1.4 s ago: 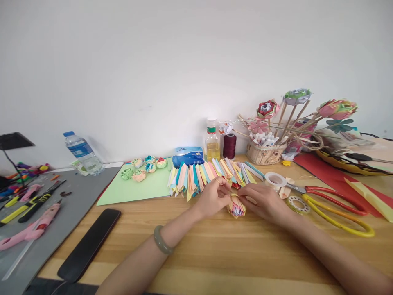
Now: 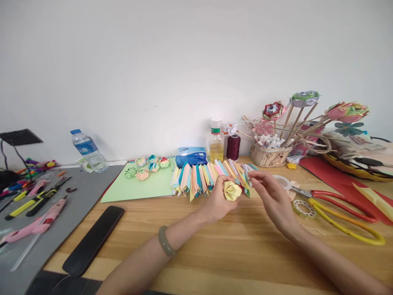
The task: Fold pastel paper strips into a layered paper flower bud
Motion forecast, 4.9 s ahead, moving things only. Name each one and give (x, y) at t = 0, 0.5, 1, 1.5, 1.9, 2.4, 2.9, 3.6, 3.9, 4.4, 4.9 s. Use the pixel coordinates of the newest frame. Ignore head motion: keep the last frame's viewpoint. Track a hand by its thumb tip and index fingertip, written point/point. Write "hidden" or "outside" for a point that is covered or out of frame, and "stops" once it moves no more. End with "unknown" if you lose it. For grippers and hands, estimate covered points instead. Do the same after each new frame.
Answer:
yellow and pink paper flower bud: (232, 191) (227, 189) (240, 189) (236, 191) (235, 193) (231, 187) (237, 193) (238, 190) (236, 189) (237, 190) (235, 187)
left hand: (240, 204)/(233, 184) (237, 199)/(229, 180) (238, 194)/(239, 178) (234, 185)/(241, 184) (235, 189)/(239, 191) (220, 173)/(234, 176) (226, 179)/(245, 185) (235, 190)/(240, 182) (239, 191)/(241, 189) stops
right hand: (254, 182)/(248, 178) (235, 218)/(232, 183) (238, 199)/(236, 174) (236, 199)/(230, 178) (235, 202)/(226, 185) (241, 188)/(238, 183) (251, 192)/(242, 190) (247, 184)/(247, 194) (243, 189)/(242, 196) (243, 191)/(242, 197) (243, 189)/(240, 193)

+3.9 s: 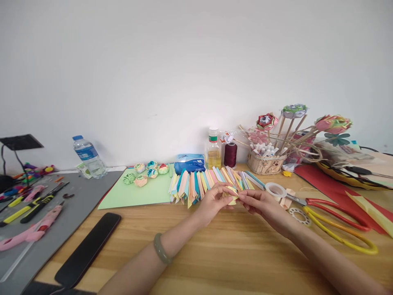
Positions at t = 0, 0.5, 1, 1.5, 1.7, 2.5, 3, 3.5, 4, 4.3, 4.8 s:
left hand: (235, 198)/(237, 196) (236, 200)/(239, 199) (234, 200)/(238, 197) (235, 200)/(238, 198) (233, 199)/(236, 198) (232, 199)/(234, 196) (234, 201)/(236, 197) (235, 202)/(237, 197) (237, 204)/(237, 198) stops
right hand: (239, 196)/(238, 203) (239, 198)/(238, 204) (239, 196)/(236, 200) (238, 196)/(237, 203) (237, 195)/(237, 203) (238, 195)/(235, 201) (237, 199)/(236, 202) (238, 201)/(237, 203) (238, 199)/(236, 202) (236, 203)/(238, 206) (235, 204)/(238, 206)

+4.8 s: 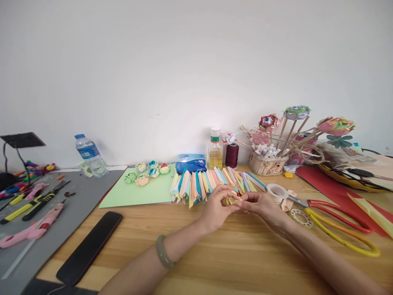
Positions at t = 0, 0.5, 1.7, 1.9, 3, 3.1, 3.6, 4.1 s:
yellow and pink paper flower bud: (233, 198) (234, 200) (231, 211) stops
left hand: (241, 207)/(239, 200) (237, 199)/(238, 193) (228, 188)/(240, 206) (228, 188)/(240, 204) (228, 188)/(235, 202) (228, 189)/(236, 202) (228, 188)/(236, 203) (231, 190)/(237, 208)
right hand: (237, 204)/(240, 207) (244, 189)/(242, 201) (237, 203)/(239, 209) (240, 198)/(239, 201) (238, 201)/(241, 210) (240, 198)/(243, 211) (238, 199)/(237, 204) (237, 205)/(238, 210)

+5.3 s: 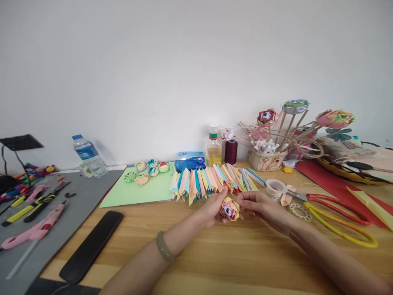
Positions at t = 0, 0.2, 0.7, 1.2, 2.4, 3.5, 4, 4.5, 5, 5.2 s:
yellow and pink paper flower bud: (230, 209) (230, 208) (232, 196) stops
left hand: (230, 186)/(236, 204) (228, 185)/(237, 200) (239, 203)/(237, 186) (234, 193)/(231, 178) (234, 195)/(229, 185) (238, 197)/(231, 186) (238, 199)/(231, 186) (235, 196)/(230, 186) (240, 201)/(233, 189) (239, 200)/(232, 189)
right hand: (235, 200)/(237, 208) (237, 194)/(237, 199) (240, 191)/(243, 194) (239, 193)/(242, 196) (241, 192)/(243, 203) (239, 195)/(240, 202) (239, 196)/(240, 201) (242, 194)/(240, 203) (237, 199)/(242, 204) (240, 199)/(241, 205)

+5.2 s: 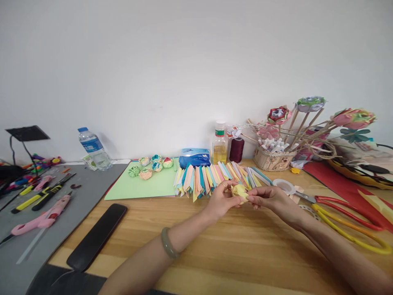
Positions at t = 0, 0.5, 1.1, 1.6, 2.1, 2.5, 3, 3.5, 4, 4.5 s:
yellow and pink paper flower bud: (239, 193) (241, 193) (239, 193) (240, 194) (238, 194) (236, 185) (235, 187) (239, 188) (240, 189) (237, 186)
left hand: (247, 200)/(239, 187) (249, 201)/(239, 188) (247, 201)/(238, 187) (249, 205)/(239, 189) (231, 181)/(237, 184) (239, 193)/(231, 176) (242, 198)/(237, 182) (234, 185)/(239, 181) (235, 185)/(238, 180) (231, 183)/(233, 177)
right hand: (248, 198)/(248, 205) (245, 201)/(247, 205) (245, 200)/(247, 205) (244, 204)/(250, 206) (246, 200)/(249, 201) (251, 191)/(250, 189) (250, 196)/(242, 195) (247, 188)/(248, 197) (247, 188)/(247, 192) (249, 190)/(251, 196)

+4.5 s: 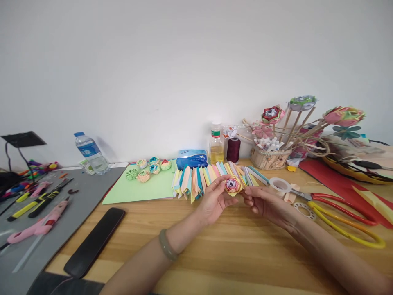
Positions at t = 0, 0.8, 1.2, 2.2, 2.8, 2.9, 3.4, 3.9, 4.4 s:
yellow and pink paper flower bud: (233, 186) (237, 190) (235, 192) (237, 198) (237, 193) (236, 193) (237, 195) stops
left hand: (227, 183)/(230, 177) (230, 191)/(232, 180) (233, 190)/(235, 181) (238, 197)/(240, 185) (240, 200)/(242, 191) (240, 201)/(242, 191) (234, 202)/(242, 197) (233, 204)/(243, 208) (235, 205)/(244, 209)
right hand: (244, 190)/(247, 195) (247, 192)/(245, 187) (246, 196)/(243, 189) (249, 194)/(244, 193) (246, 189)/(247, 197) (247, 190)/(249, 196) (248, 191)/(249, 200) stops

